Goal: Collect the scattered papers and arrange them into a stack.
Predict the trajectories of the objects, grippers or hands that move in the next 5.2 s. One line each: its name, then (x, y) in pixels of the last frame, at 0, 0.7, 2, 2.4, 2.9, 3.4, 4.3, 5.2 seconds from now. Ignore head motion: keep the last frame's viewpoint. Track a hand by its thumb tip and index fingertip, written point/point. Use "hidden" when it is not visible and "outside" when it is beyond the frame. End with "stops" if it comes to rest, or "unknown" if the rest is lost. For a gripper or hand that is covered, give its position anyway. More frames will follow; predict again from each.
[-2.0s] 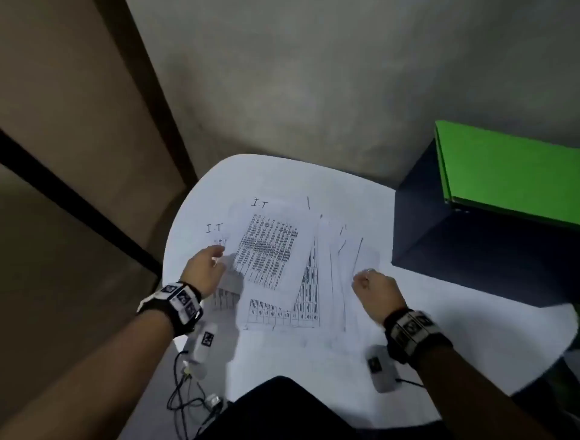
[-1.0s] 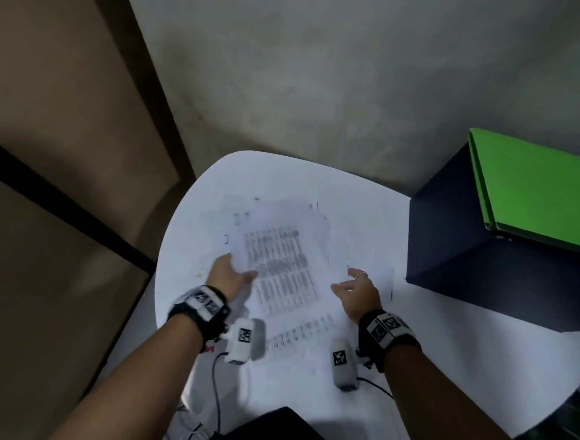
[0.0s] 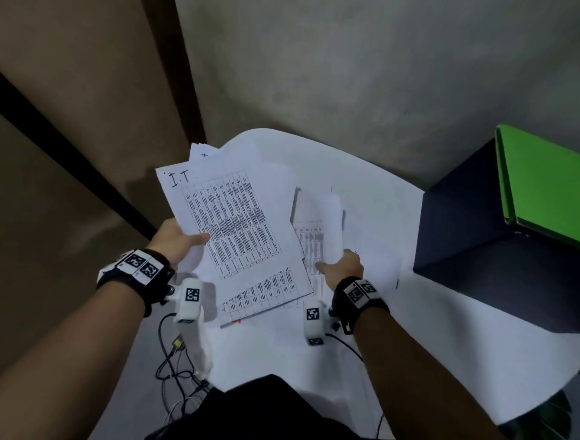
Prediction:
stack of printed white papers: (236, 232) (249, 260) (289, 271) (303, 194) (295, 238) (293, 227) (265, 190) (273, 275)
left hand: (211, 234)/(199, 228) (222, 257)/(220, 238) (260, 259)/(245, 247) (249, 207)/(245, 186) (267, 229)/(260, 228) (263, 226)/(261, 230) (239, 204)/(234, 192) (252, 266)/(237, 273)
right hand: (315, 263)/(333, 259) (348, 265)/(374, 255) (321, 275)/(334, 254) (349, 227)/(368, 203) (333, 242)/(340, 241) (328, 253)/(349, 242) (341, 296)/(367, 283) (447, 259)/(446, 260)

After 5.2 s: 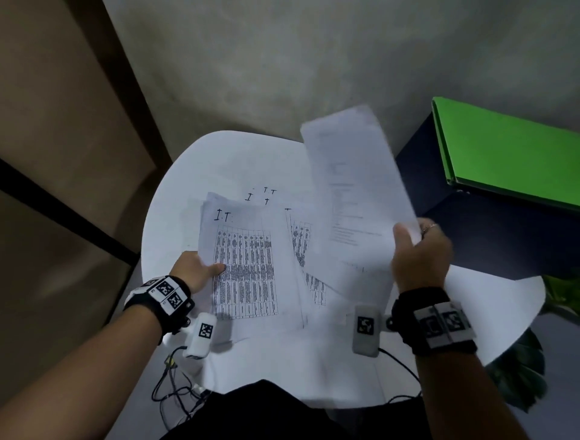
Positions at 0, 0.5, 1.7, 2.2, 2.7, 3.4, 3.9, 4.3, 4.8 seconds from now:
stack of printed white papers: (248, 270) (268, 257) (261, 250) (249, 254) (236, 253) (248, 256) (249, 264) (272, 269) (226, 249)
left hand: (226, 265)/(212, 274) (229, 255)/(222, 261) (223, 264)/(213, 254) (217, 262)/(205, 255) (203, 263)/(191, 253) (215, 265)/(205, 253) (222, 266)/(215, 254) (229, 238)/(222, 250) (195, 252)/(190, 237)
right hand: (401, 225)/(402, 226) (323, 258)/(341, 258) (321, 266)/(338, 264) (314, 275)/(338, 265) (353, 254)/(372, 249) (359, 258)/(380, 246) (414, 189)/(428, 176) (315, 263)/(325, 244) (311, 265)/(350, 260)

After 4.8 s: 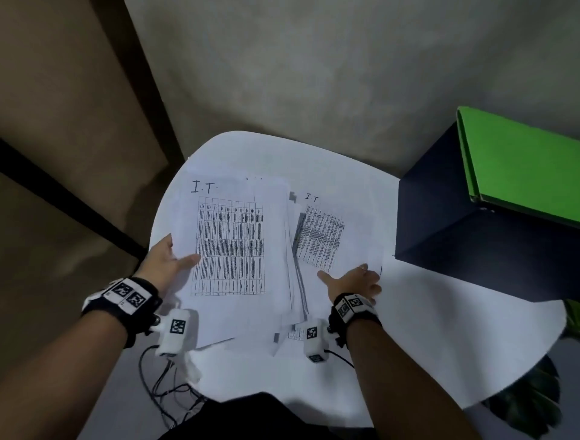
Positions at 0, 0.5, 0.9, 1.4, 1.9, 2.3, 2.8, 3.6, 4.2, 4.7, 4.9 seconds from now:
stack of printed white papers: (234, 254) (238, 258) (245, 265) (245, 272) (253, 263) (242, 260) (251, 262) (266, 236) (263, 220) (226, 174) (215, 171)
left hand: (203, 256)/(197, 240) (204, 261)/(201, 247) (214, 259)/(209, 252) (216, 244)/(218, 248) (217, 259)/(207, 253) (206, 261)/(192, 258) (217, 262)/(210, 250) (230, 244)/(213, 225) (231, 239)/(225, 223) (200, 203)/(195, 198) (192, 203)/(183, 185)
right hand: (319, 273)/(360, 271) (323, 274)/(354, 277) (360, 249)/(370, 244) (327, 254)/(329, 251) (316, 272)/(337, 273) (328, 260)/(336, 262) (453, 181)/(450, 181) (309, 253)/(338, 235) (300, 230)/(314, 218) (274, 275)/(319, 259) (290, 274)/(311, 267)

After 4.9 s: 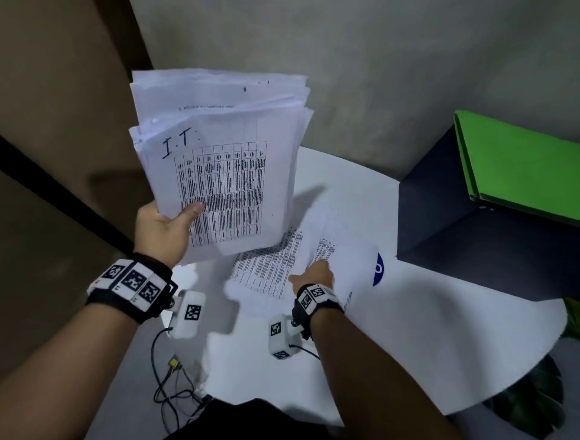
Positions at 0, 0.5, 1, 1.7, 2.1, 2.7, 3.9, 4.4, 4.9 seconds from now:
stack of printed white papers: (223, 172) (218, 170) (202, 164) (208, 218) (249, 275) (256, 269) (250, 280) (260, 266) (254, 266)
left hand: (200, 203)/(192, 186) (203, 202)/(198, 193) (195, 196)/(188, 198) (192, 230)/(166, 257) (238, 270)/(216, 284) (228, 263)/(206, 253) (215, 240)/(209, 254) (222, 261)/(205, 258) (214, 262)/(197, 255)
right hand: (294, 274)/(314, 267) (333, 290)/(344, 283) (330, 289)/(359, 275) (358, 246)/(380, 235) (390, 220)/(406, 207) (323, 266)/(348, 259) (347, 241)/(351, 242) (340, 280)/(378, 287) (320, 270)/(335, 274)

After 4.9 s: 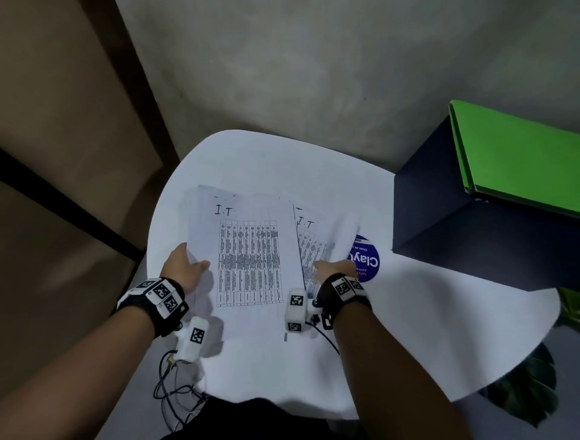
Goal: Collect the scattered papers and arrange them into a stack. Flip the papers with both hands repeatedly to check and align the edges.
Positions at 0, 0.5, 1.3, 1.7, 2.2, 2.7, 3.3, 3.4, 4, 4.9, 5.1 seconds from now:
stack of printed white papers: (248, 263) (243, 263) (282, 276) (278, 273) (267, 275) (262, 275) (258, 276) (258, 277) (290, 270) (313, 217) (315, 222)
left hand: (207, 260)/(191, 253) (200, 262)/(189, 253) (229, 244)/(230, 262) (246, 257)/(231, 252) (235, 261)/(219, 257) (230, 260)/(213, 255) (227, 259)/(210, 253) (230, 258)/(211, 249) (239, 231)/(244, 256) (274, 221)/(253, 194) (275, 220)/(269, 205)
right hand: (315, 265)/(330, 269) (322, 251)/(334, 252) (316, 270)/(338, 255) (337, 275)/(358, 271) (330, 268)/(327, 271) (317, 269)/(335, 274) (349, 242)/(357, 241) (375, 216)/(381, 216) (338, 265)/(341, 262) (346, 235)/(363, 220) (349, 231)/(361, 232)

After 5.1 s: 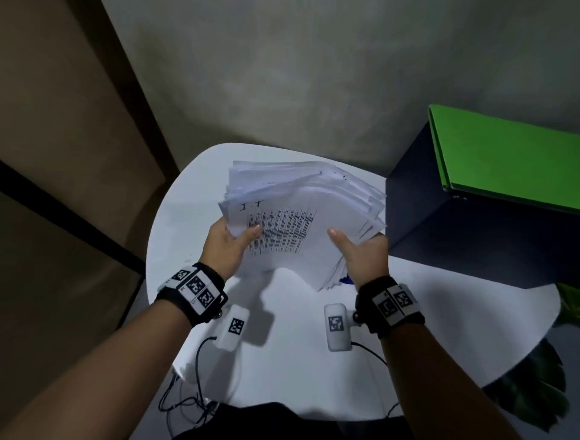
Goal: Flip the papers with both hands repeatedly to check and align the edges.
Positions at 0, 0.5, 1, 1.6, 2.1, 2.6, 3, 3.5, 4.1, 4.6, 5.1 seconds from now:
stack of printed white papers: (299, 224) (298, 229) (293, 229) (290, 229) (292, 231) (299, 236) (301, 230) (299, 229) (296, 230) stops
left hand: (261, 224)/(256, 210) (258, 203)/(249, 193) (260, 210)/(256, 199) (258, 210)/(254, 198) (258, 210)/(256, 204) (258, 219)/(255, 215) (246, 194)/(252, 192) (249, 185)/(255, 191) (243, 185)/(250, 201) (244, 185)/(250, 206) (251, 169)/(237, 208)
right hand: (332, 232)/(342, 231) (354, 201)/(372, 188) (342, 200)/(338, 189) (325, 212)/(328, 181) (337, 215)/(348, 181) (341, 224)/(354, 211) (366, 211)/(378, 201) (352, 221)/(356, 212) (347, 217)/(341, 207) (350, 216)/(351, 225) (363, 211)/(360, 208)

